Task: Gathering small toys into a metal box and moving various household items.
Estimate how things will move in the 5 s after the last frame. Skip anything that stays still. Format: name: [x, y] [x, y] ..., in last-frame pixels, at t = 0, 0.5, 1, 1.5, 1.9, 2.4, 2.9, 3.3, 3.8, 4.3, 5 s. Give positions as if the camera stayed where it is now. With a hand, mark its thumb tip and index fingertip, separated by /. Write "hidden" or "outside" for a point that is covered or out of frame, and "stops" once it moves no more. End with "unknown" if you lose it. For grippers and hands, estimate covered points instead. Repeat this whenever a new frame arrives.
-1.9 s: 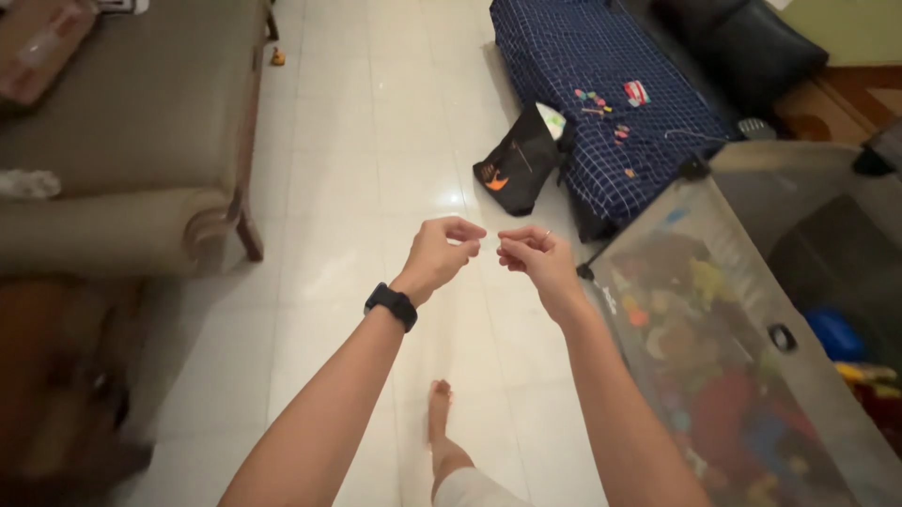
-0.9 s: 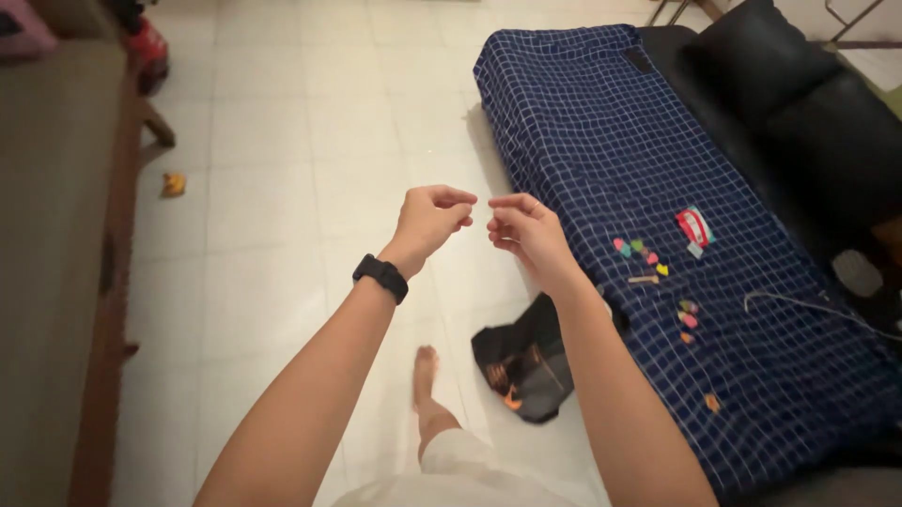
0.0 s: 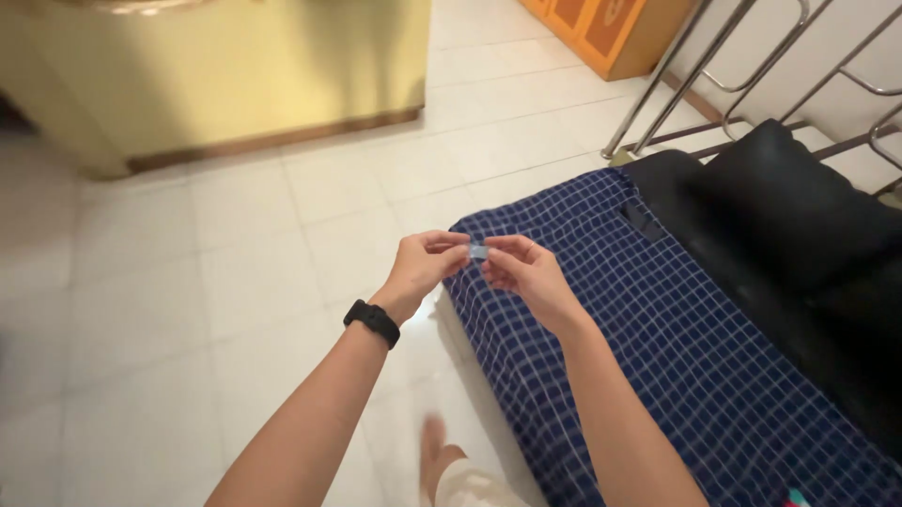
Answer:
small clear plastic wrapper: [478, 252] [485, 67] outside outside outside outside outside outside outside outside outside
left hand: [465, 248]/[469, 240] [476, 61]/[480, 61] outside outside outside outside outside outside outside outside outside
right hand: [493, 250]/[484, 244] [496, 57]/[492, 60] outside outside outside outside outside outside outside outside outside

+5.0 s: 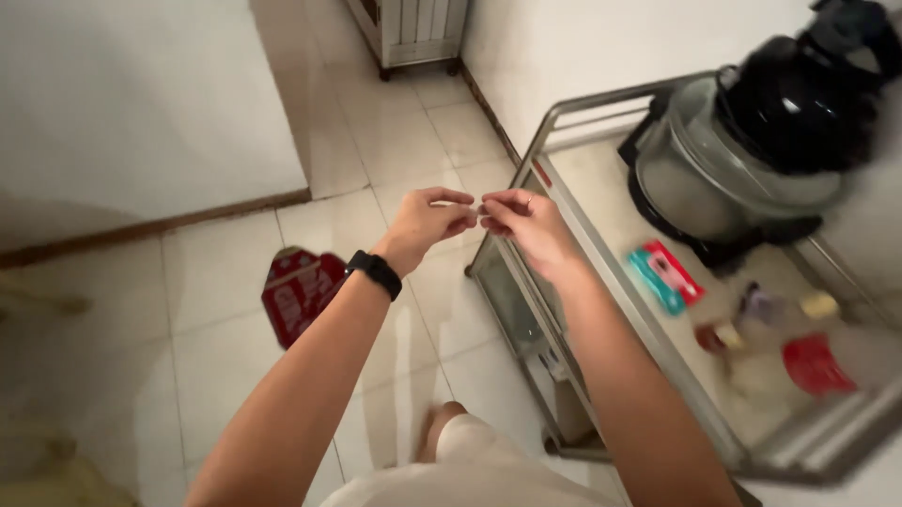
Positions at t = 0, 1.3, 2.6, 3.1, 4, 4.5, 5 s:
small clear plastic wrapper: [478, 211] outside outside outside outside outside hidden
left hand: [465, 207]/[470, 200] outside outside outside outside outside outside
right hand: [493, 203]/[485, 199] outside outside outside outside outside outside

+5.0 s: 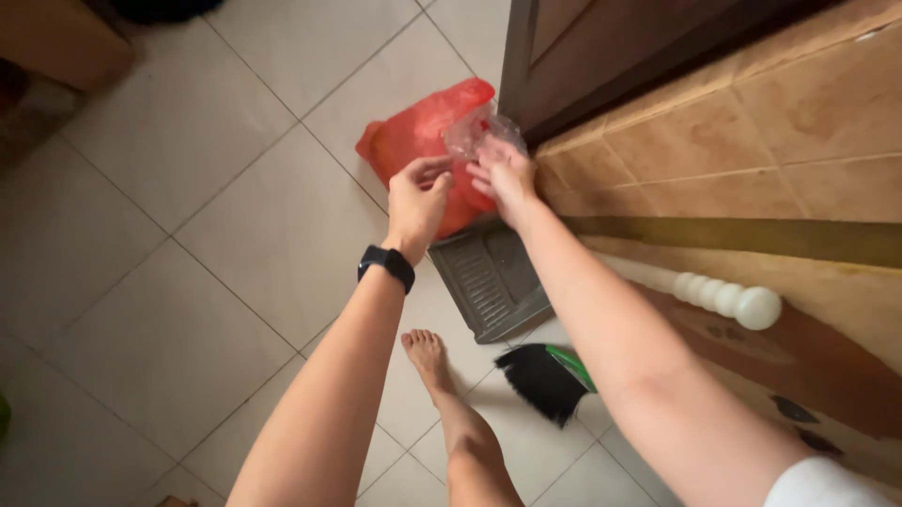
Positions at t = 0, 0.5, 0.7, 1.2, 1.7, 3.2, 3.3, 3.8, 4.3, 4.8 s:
left hand: [447, 174]/[451, 160] [502, 204]/[505, 185] [629, 291]/[632, 264] outside outside outside outside outside outside outside
right hand: [487, 159]/[486, 136] [556, 209]/[545, 192] [673, 289]/[678, 263] outside outside outside outside outside outside outside

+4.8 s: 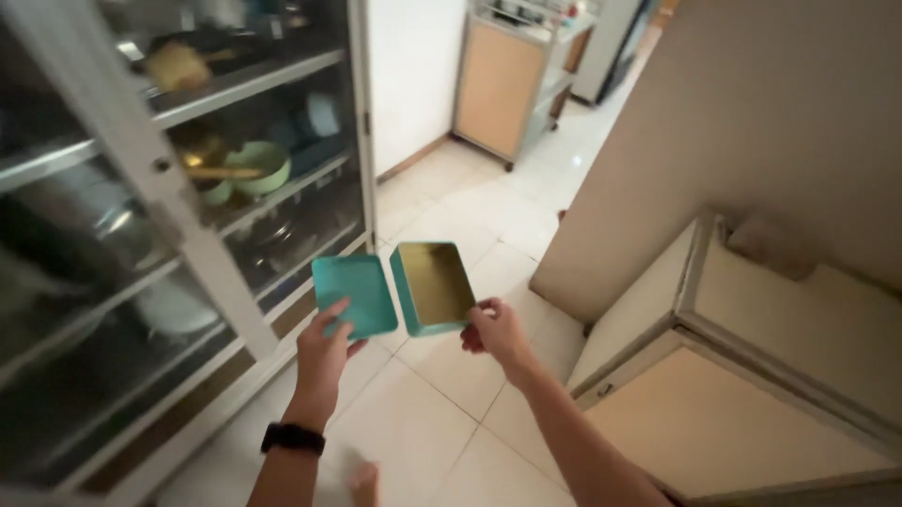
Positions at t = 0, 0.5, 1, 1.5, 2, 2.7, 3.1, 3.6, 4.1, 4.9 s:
teal metal box: [433, 287] [495, 134] [551, 44] [613, 20] [673, 2] outside outside outside outside outside
teal box lid: [354, 294] [446, 134] [521, 64] [596, 52] [657, 33] [722, 3] outside outside outside outside
left hand: [350, 324]/[352, 299] [437, 156]/[442, 153] [524, 66]/[523, 84] [609, 31]/[605, 53] [666, 14]/[662, 33] [732, 1]/[729, 16] outside outside outside outside
right hand: [473, 312]/[470, 312] [519, 183]/[519, 189] [563, 101]/[561, 109] [624, 66]/[622, 74] [680, 35]/[679, 44] [742, 19]/[740, 27] [766, 2]/[761, 12] outside/[776, 2] outside outside

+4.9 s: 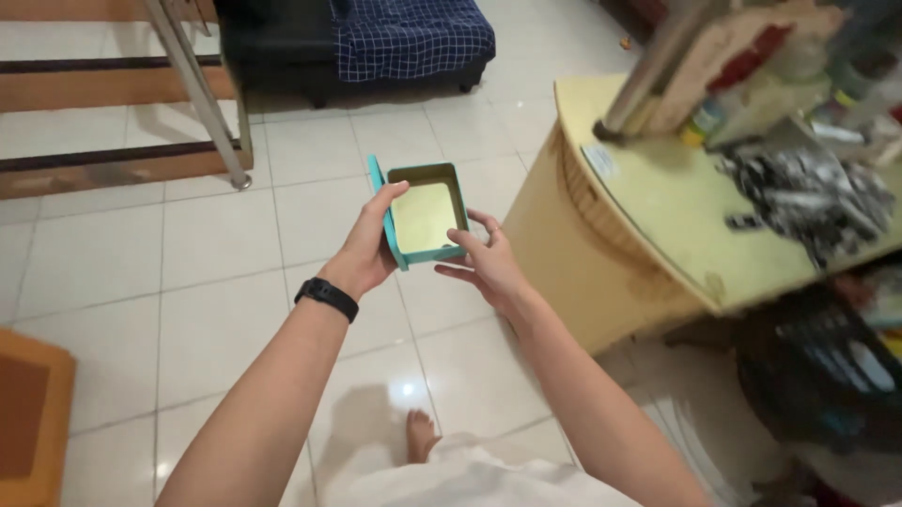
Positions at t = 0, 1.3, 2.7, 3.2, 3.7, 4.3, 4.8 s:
teal metal box: [426, 213] outside outside outside outside outside outside
teal box lid: [386, 211] outside outside outside outside outside outside
left hand: [402, 177]/[428, 186] outside outside outside outside outside outside
right hand: [452, 232]/[465, 213] outside outside outside outside outside outside

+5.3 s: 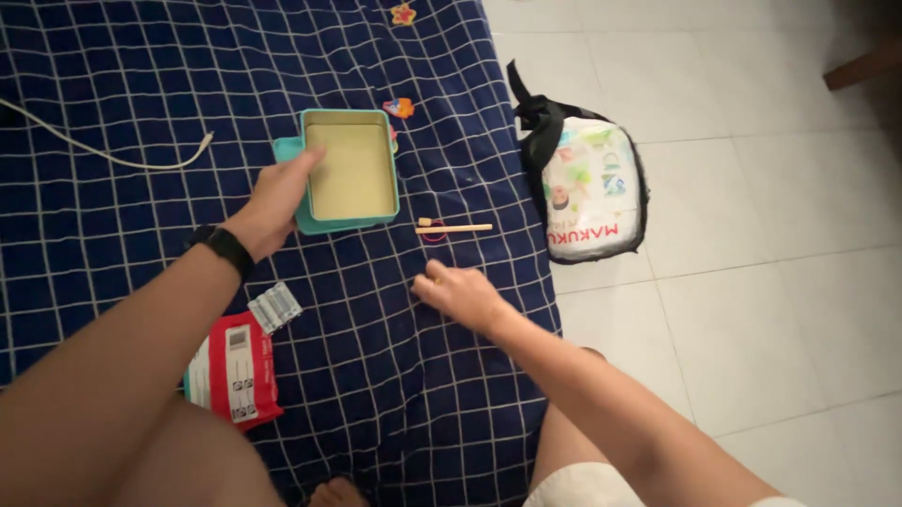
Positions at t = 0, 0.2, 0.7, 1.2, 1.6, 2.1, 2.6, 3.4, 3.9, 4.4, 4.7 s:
teal metal box: [348, 168] [344, 151] [333, 176] [310, 142] [305, 135] [344, 151] [380, 172] [375, 163] [380, 163] [368, 166] [377, 164]
teal box lid: [292, 169] [287, 152] [294, 162] [250, 135] [245, 133] [288, 136] [336, 153] [324, 145] stops
yellow fish toy: [388, 221] [370, 196] [318, 124] [323, 159] [321, 155] [356, 176] [399, 206] hidden hidden hidden hidden
pink fish toy: [420, 253] [420, 228] [353, 166] [294, 111] [286, 106] [332, 122] [347, 128] [371, 136] hidden hidden hidden
green and red turtle toy: [440, 250] [440, 236] [360, 188] [290, 146] [285, 141] [324, 155] [339, 162] [362, 173] hidden hidden hidden
teal sea creature toy: hidden hidden hidden [320, 129] [314, 123] [356, 144] [370, 149] [391, 155] [397, 159] [388, 163] hidden
purple sea creature toy: [374, 169] [374, 169] [374, 169] [374, 169] [375, 177] [377, 188] [378, 198] [392, 198] stops
green sea creature toy: hidden hidden hidden [405, 171] hidden hidden hidden [393, 182] stops
orange fish toy: [400, 107] [400, 107] [400, 107] [414, 116] [425, 123] [439, 132] [455, 144] [479, 162] [380, 138] [363, 145] [371, 141]
yellow sea creature toy: [391, 149] [391, 149] [391, 149] [391, 149] [387, 145] [381, 139] [376, 134] [481, 140] [358, 171] [349, 184] [355, 181]
pinkish red crab toy: [388, 137] [388, 137] [388, 137] [388, 137] [385, 155] [388, 138] [392, 117] [505, 127] [413, 108] [373, 141] [387, 135]
left hand: [317, 147]/[331, 160] [314, 133]/[325, 147] [308, 129]/[319, 150] [273, 110]/[292, 134] [267, 106]/[284, 129] [316, 121]/[329, 141] [363, 136]/[377, 155] [353, 137]/[364, 157] [354, 137]/[369, 159] [343, 140]/[358, 157] [353, 137]/[368, 155]
right hand: [423, 294]/[419, 286] [418, 225]/[426, 223] [308, 113]/[318, 98] [382, 123]/[399, 72] [377, 169]/[382, 153] [425, 127]/[432, 119] [389, 103]/[386, 96] [492, 113]/[489, 107] [400, 100]/[395, 93] [455, 146]/[452, 133] [379, 138]/[376, 118]

